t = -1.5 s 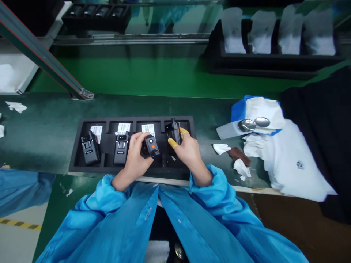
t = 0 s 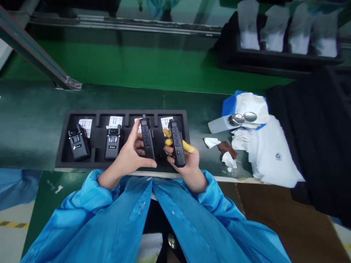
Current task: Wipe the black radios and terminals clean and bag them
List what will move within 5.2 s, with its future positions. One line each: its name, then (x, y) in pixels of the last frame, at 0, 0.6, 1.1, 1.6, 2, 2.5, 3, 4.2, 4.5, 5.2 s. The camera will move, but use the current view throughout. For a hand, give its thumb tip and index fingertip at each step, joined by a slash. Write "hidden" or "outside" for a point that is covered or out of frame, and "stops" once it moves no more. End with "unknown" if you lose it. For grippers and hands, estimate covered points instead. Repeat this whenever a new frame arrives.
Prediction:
black handheld radio: (78, 143) (78, 143) (78, 143) (78, 141) (83, 141) (58, 146) (77, 147) (69, 153) (70, 147) (91, 145)
black handheld radio: (112, 142) (112, 142) (112, 142) (112, 142) (112, 142) (99, 145) (96, 145) (116, 145) (124, 144) (132, 141)
black handheld radio: (148, 140) (141, 119) (139, 121) stops
black handheld radio: (177, 143) (168, 117) stops
left hand: (159, 164)/(136, 118) (143, 118)/(139, 110) (113, 130)/(108, 117) (93, 145)/(66, 135) (90, 147)/(70, 130) (66, 155)/(72, 144) (86, 161)/(81, 139) (60, 148)/(74, 141) (55, 145)/(74, 138) (98, 167)/(81, 127)
right hand: (179, 141)/(172, 140) (166, 119)/(174, 106) (165, 127)/(170, 112) (110, 158)/(122, 145) (106, 157)/(119, 143) (97, 164)/(101, 144) (95, 161)/(101, 141) (114, 154)/(115, 136) (126, 140)/(118, 136) (131, 137)/(123, 139)

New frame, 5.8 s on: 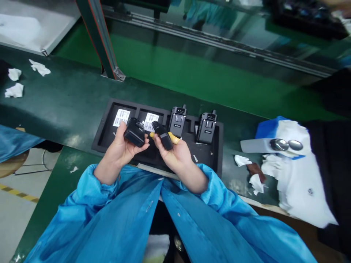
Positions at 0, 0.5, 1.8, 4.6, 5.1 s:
black handheld radio: (135, 134) (132, 130) (123, 109) (143, 120) (158, 141)
black handheld radio: (163, 136) (162, 136) (151, 115) (169, 119) (169, 119)
small white wiping cloth: (256, 183) (256, 183) (256, 183) (290, 144) (251, 129)
left hand: (124, 119)/(141, 126) (147, 147)/(121, 112) (123, 99)/(121, 106) (154, 125)/(146, 115) (164, 146)/(164, 128)
right hand: (167, 133)/(159, 131) (164, 135)/(158, 133) (151, 114)/(160, 101) (286, 153)/(276, 151) (255, 141)/(246, 134)

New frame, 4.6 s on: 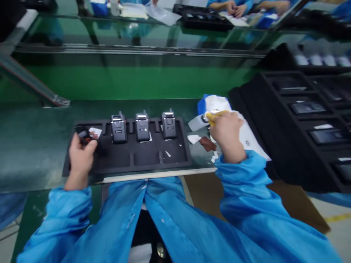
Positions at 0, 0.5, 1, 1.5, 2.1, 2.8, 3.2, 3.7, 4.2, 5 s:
black handheld radio: (86, 139) (110, 152) (112, 155) (110, 155) (113, 153) (114, 154) (115, 154) (111, 155) (110, 155) (88, 128)
small white wiping cloth: (208, 116) (154, 117) (93, 143) (90, 143) (97, 137) (102, 138) (98, 149) (94, 147) (106, 134) (121, 137)
left hand: (97, 139)/(91, 133) (116, 155)/(107, 139) (115, 159)/(111, 141) (115, 159)/(111, 141) (115, 157)/(112, 141) (117, 158)/(113, 143) (118, 158)/(114, 143) (118, 159)/(112, 143) (115, 157)/(111, 143) (98, 130)/(82, 117)
right hand: (211, 123)/(205, 124) (176, 124)/(170, 121) (118, 147)/(105, 152) (113, 143)/(107, 150) (115, 141)/(111, 146) (122, 143)/(115, 147) (124, 149)/(119, 156) (112, 148)/(107, 153) (128, 138)/(122, 142) (143, 145)/(134, 146)

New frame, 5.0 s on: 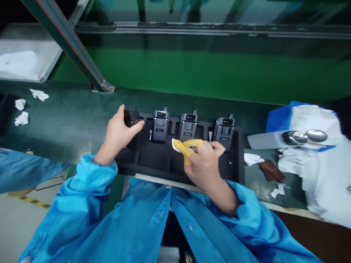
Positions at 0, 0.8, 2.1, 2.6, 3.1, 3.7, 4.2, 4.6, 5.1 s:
black handheld radio: (160, 126) (164, 125) (164, 154) (162, 154) (161, 155) (163, 155) (161, 138) (166, 126) (162, 125)
black handheld radio: (188, 128) (188, 128) (188, 128) (188, 128) (188, 128) (188, 128) (188, 128) (188, 128) (199, 130)
small white wiping cloth: (175, 145) (195, 144) (166, 142) (162, 145) (160, 145) (170, 157) (201, 152) (218, 156) (228, 152)
left hand: (142, 125)/(128, 107) (165, 137)/(158, 108) (162, 160)/(171, 145) (163, 160)/(169, 145) (161, 161)/(168, 146) (162, 163)/(170, 147) (166, 147)/(161, 121) (175, 124)/(166, 101) (196, 143)/(194, 111)
right hand: (191, 155)/(179, 152) (206, 154)/(193, 148) (180, 149)/(171, 153) (176, 150)/(169, 154) (179, 148)/(166, 150) (188, 157)/(168, 154) (214, 157)/(200, 152) (232, 165)/(216, 157) (236, 160)/(228, 151)

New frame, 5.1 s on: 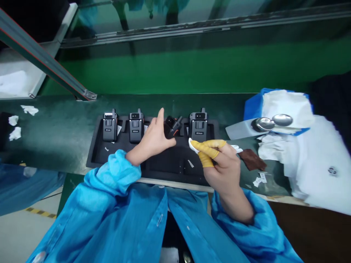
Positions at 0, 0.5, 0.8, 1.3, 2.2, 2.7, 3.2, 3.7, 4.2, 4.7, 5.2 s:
black handheld radio: (172, 127) (161, 153) (161, 153) (162, 153) (164, 154) (164, 153) (164, 152) (160, 145) (167, 130) (163, 128) (163, 128)
black handheld radio: (198, 127) (198, 127) (198, 127) (198, 127) (198, 127) (198, 127) (198, 127) (198, 127) (198, 127) (192, 135) (182, 154)
small white wiping cloth: (192, 145) (167, 142) (159, 148) (162, 143) (162, 146) (179, 145) (175, 143) (208, 144) (223, 146) (266, 121) (204, 143)
left hand: (171, 139)/(165, 109) (160, 162)/(168, 144) (164, 161)/(169, 143) (161, 160)/(169, 143) (163, 161)/(170, 144) (162, 161)/(170, 144) (162, 161)/(169, 144) (163, 153)/(165, 134) (175, 125)/(168, 110) (200, 134)/(201, 108) (181, 164)/(189, 143)
right hand: (201, 151)/(190, 143) (180, 150)/(164, 143) (174, 156)/(158, 156) (178, 152)/(162, 148) (179, 156)/(159, 151) (192, 153)/(175, 150) (190, 151)/(180, 153) (212, 149)/(207, 144) (230, 152)/(224, 143) (276, 135)/(263, 129) (219, 153)/(202, 139)

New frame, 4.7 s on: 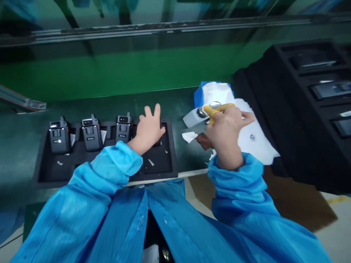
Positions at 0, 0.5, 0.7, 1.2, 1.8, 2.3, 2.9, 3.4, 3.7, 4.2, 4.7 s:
black handheld radio: (155, 131) (146, 151) (146, 152) (147, 154) (146, 153) (146, 150) (145, 149) (145, 152) (146, 153) (146, 152) (154, 132)
small white wiping cloth: (205, 110) (159, 137) (147, 143) (148, 152) (144, 146) (157, 139) (159, 136) (147, 151) (154, 142) (160, 138) (205, 110)
left hand: (162, 129)/(158, 106) (147, 160)/(150, 139) (147, 160)/(149, 140) (149, 161)/(153, 142) (147, 161)/(152, 142) (146, 160)/(150, 141) (146, 159)/(148, 140) (147, 161)/(149, 142) (147, 162)/(149, 143) (148, 160)/(150, 141) (159, 127)/(151, 108)
right hand: (212, 119)/(204, 117) (173, 143)/(155, 134) (164, 149)/(146, 144) (168, 151)/(147, 152) (162, 152)/(143, 151) (169, 142)/(154, 141) (171, 144)/(159, 142) (165, 150)/(144, 150) (166, 145)/(148, 142) (174, 145)/(160, 140) (215, 120)/(205, 115)

